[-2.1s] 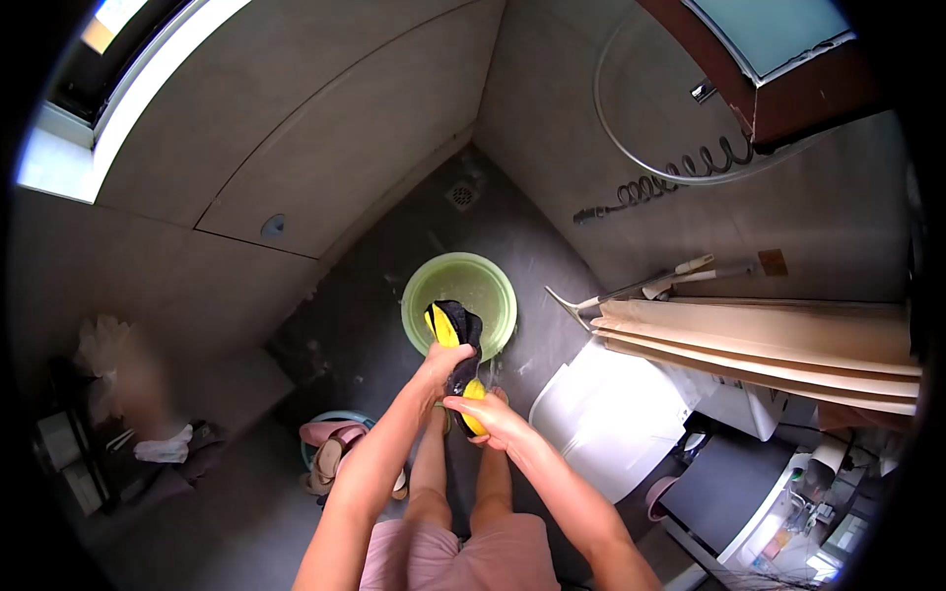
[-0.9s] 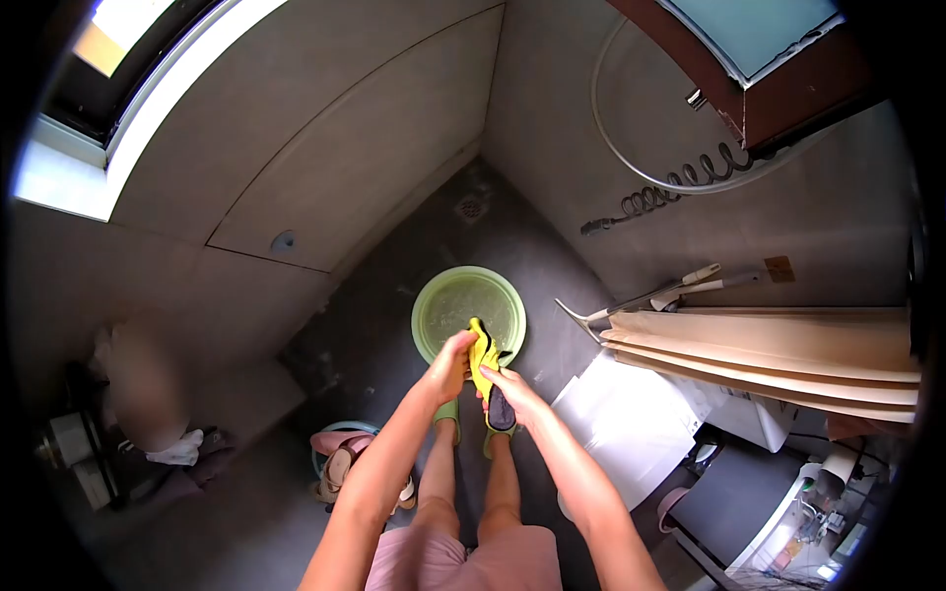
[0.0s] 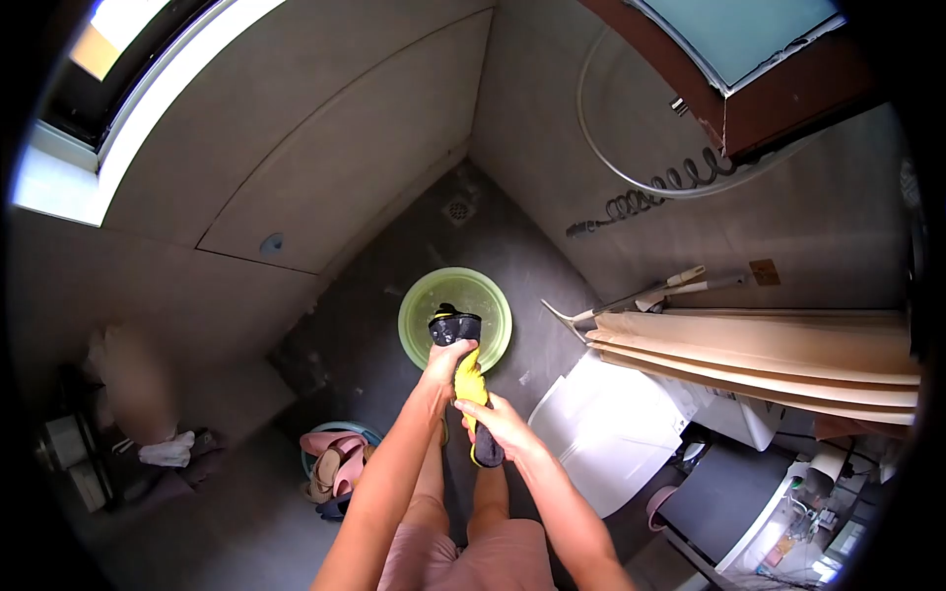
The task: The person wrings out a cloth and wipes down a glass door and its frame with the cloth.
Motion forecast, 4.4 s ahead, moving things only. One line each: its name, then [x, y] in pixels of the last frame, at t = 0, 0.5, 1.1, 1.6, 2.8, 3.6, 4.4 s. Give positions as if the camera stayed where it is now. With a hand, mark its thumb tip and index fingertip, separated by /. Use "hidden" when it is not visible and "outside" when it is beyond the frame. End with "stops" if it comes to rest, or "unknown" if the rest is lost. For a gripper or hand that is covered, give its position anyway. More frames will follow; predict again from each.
yellow and black cloth: [469, 381] [463, 360] [479, 387] [484, 391] [454, 429] [488, 466] [502, 545]
left hand: [475, 342]/[470, 341] [466, 339]/[461, 316] [477, 329]/[456, 316] [409, 351]/[484, 268] [475, 351]/[467, 329] [485, 376]/[457, 308] [439, 494]/[453, 517]
right hand: [458, 399]/[461, 403] [452, 394]/[469, 387] [455, 374]/[467, 355] [517, 405]/[510, 449] [441, 470]/[471, 440] [464, 431]/[453, 447] [495, 586]/[494, 513]

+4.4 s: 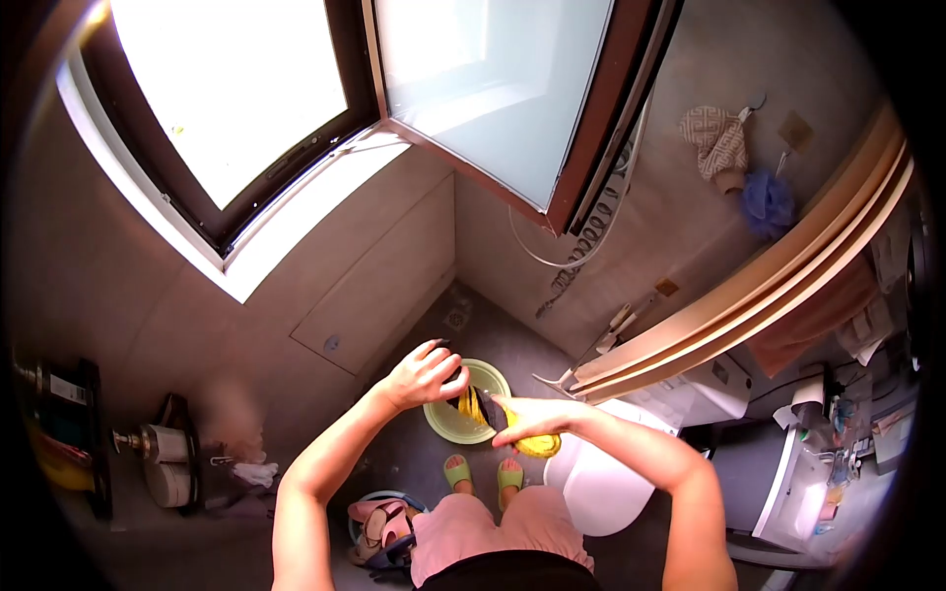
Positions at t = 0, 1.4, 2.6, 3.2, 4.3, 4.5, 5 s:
yellow and black cloth: [491, 411] [474, 358] outside outside outside outside outside
left hand: [458, 376]/[463, 375] [467, 384]/[473, 366] outside outside outside/[605, 585] outside/[619, 586] outside
right hand: [495, 443]/[490, 417] [496, 351]/[495, 339] outside outside outside outside outside

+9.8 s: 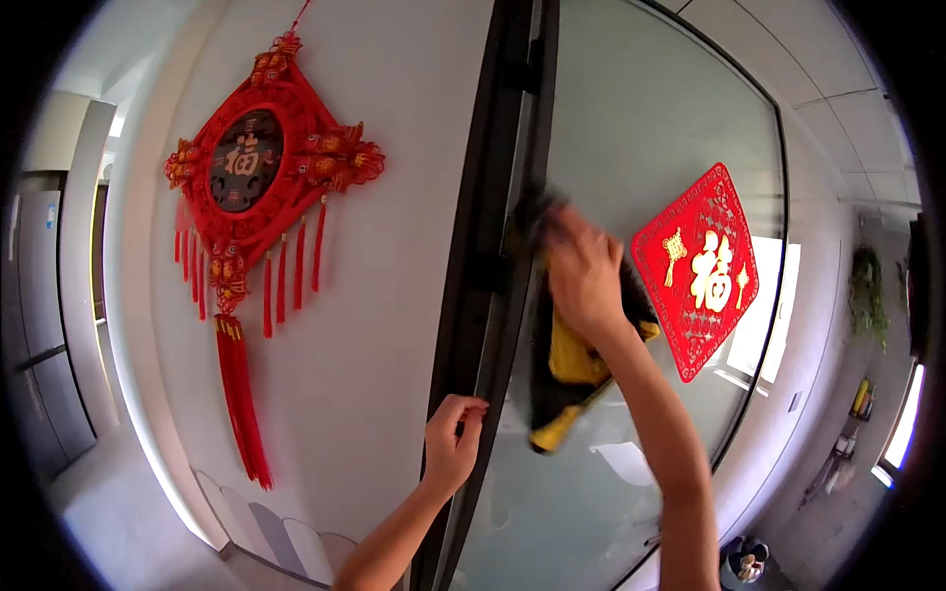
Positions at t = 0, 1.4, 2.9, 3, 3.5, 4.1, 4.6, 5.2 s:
yellow and black cloth: [576, 332] [620, 209] [751, 198] [757, 206] [761, 283] [747, 377] [736, 400] [719, 415]
left hand: [477, 408]/[480, 411] [605, 273]/[601, 214] [769, 251]/[767, 224] [771, 260]/[771, 234] [767, 337]/[761, 316] [726, 440]/[732, 418] [714, 451]/[725, 423] [702, 461]/[704, 439]
right hand: [555, 266]/[548, 241] [568, 140]/[572, 105] [766, 168]/[775, 161] [770, 175]/[779, 170] [774, 246]/[785, 236] [746, 339]/[757, 320] [736, 365]/[748, 349] [718, 388]/[735, 370]

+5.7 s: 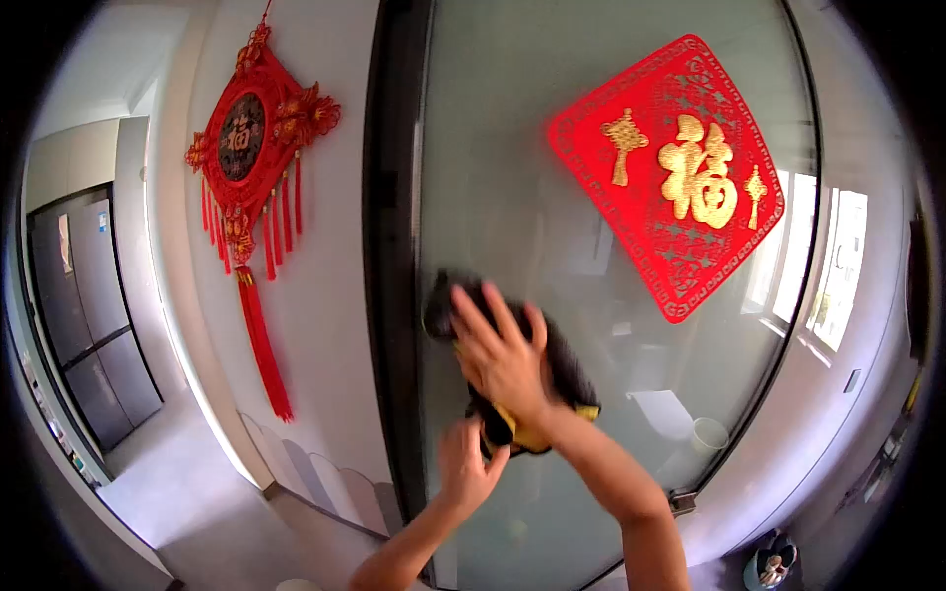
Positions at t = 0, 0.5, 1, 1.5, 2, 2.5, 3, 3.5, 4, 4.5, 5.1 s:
yellow and black cloth: [514, 369] [472, 433] [456, 313] [462, 440] [543, 406] [566, 407] [707, 410] [676, 471] [710, 423] [680, 449] [631, 441]
left hand: [505, 440]/[485, 415] [458, 484]/[438, 484] [428, 431]/[416, 413] [423, 470]/[424, 445] [493, 471]/[485, 429] [536, 485]/[526, 440] [687, 463]/[693, 417] [658, 487]/[677, 472] [697, 437]/[721, 416] [667, 464]/[683, 447] [526, 481]/[542, 462]
right hand: [468, 347]/[463, 314] [433, 419]/[421, 399] [416, 265]/[422, 228] [444, 415]/[448, 397] [558, 365]/[570, 334] [529, 383]/[536, 359] [724, 372]/[751, 359] [706, 446]/[723, 455] [734, 403]/[758, 400] [701, 435]/[721, 436] [643, 410]/[677, 406]

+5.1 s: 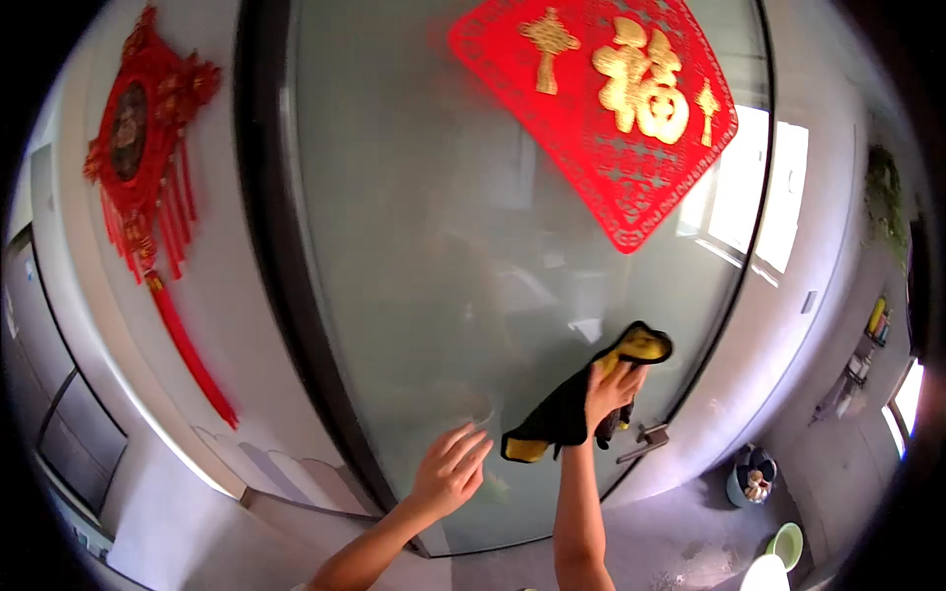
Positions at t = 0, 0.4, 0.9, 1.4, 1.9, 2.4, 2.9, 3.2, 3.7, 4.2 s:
yellow and black cloth: [584, 396] [386, 403] [387, 480] [396, 391] [486, 456] [502, 434] [639, 394] [577, 419] [672, 395] [638, 441]
left hand: [480, 459]/[492, 438] [333, 466]/[331, 448] [310, 464]/[308, 446] [345, 470]/[334, 443] [398, 485]/[405, 467] [464, 490]/[459, 461] [525, 466]/[527, 436] [539, 482]/[538, 451] [604, 462]/[616, 435] [597, 466]/[615, 444]
right hand: [592, 361]/[628, 352] [364, 372]/[342, 347] [357, 478]/[345, 460] [394, 357]/[388, 332] [472, 450]/[475, 444] [487, 414]/[516, 397] [660, 361]/[682, 352] [572, 391]/[590, 379] [701, 378]/[710, 366] [663, 433]/[673, 426]

